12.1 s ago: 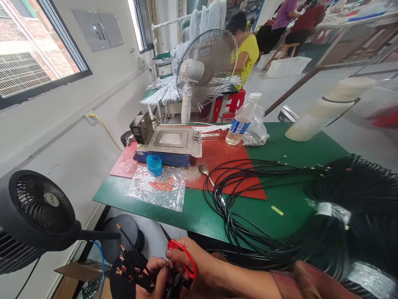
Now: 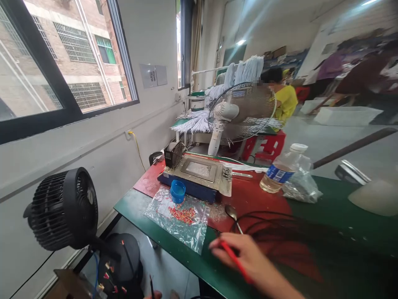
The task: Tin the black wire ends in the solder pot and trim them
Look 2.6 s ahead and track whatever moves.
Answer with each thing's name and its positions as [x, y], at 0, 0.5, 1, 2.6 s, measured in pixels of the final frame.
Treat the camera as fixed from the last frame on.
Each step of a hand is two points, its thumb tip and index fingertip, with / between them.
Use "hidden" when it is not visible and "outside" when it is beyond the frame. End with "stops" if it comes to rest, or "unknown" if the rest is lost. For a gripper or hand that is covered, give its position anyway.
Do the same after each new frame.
red-handled scissors: [231, 254] [176, 280] [175, 274] [177, 283]
right hand: [215, 251]/[214, 255] outside [166, 287]/[167, 288] [167, 292]/outside

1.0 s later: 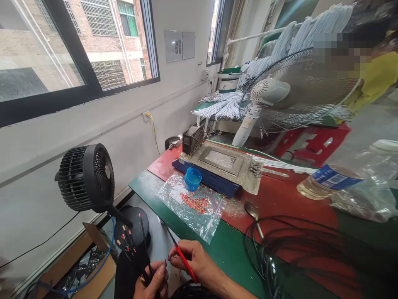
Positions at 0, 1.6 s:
red-handled scissors: [181, 254] [182, 262]
left hand: [161, 262]/[165, 265] [168, 269]/[168, 269]
right hand: [171, 263]/[172, 263] [172, 267]/[180, 281]

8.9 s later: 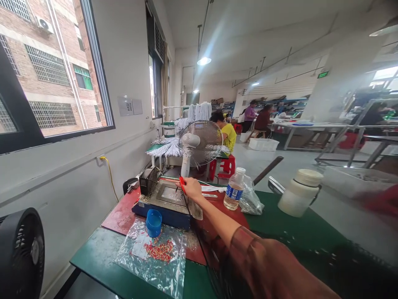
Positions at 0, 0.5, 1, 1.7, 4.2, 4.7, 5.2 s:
red-handled scissors: [183, 183] [176, 183] [175, 186] [174, 185] [161, 221] [157, 290] outside
single black wire: [186, 203] [180, 203] [179, 204] [178, 204] [163, 242] [151, 287] outside
right hand: [176, 182]/[181, 186] [172, 186]/[177, 188] [170, 187]/[175, 189] [171, 187]/[174, 190] [160, 218]/[162, 225] [154, 284]/[152, 287] outside

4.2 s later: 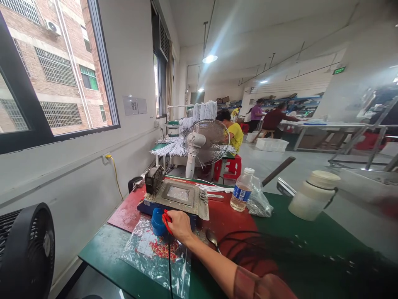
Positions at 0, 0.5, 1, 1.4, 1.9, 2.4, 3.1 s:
red-handled scissors: [167, 220] [164, 287] outside outside outside stops
single black wire: [169, 241] [158, 285] outside outside outside outside outside
right hand: [166, 217]/[168, 224] [161, 281]/[159, 285] outside outside outside outside outside

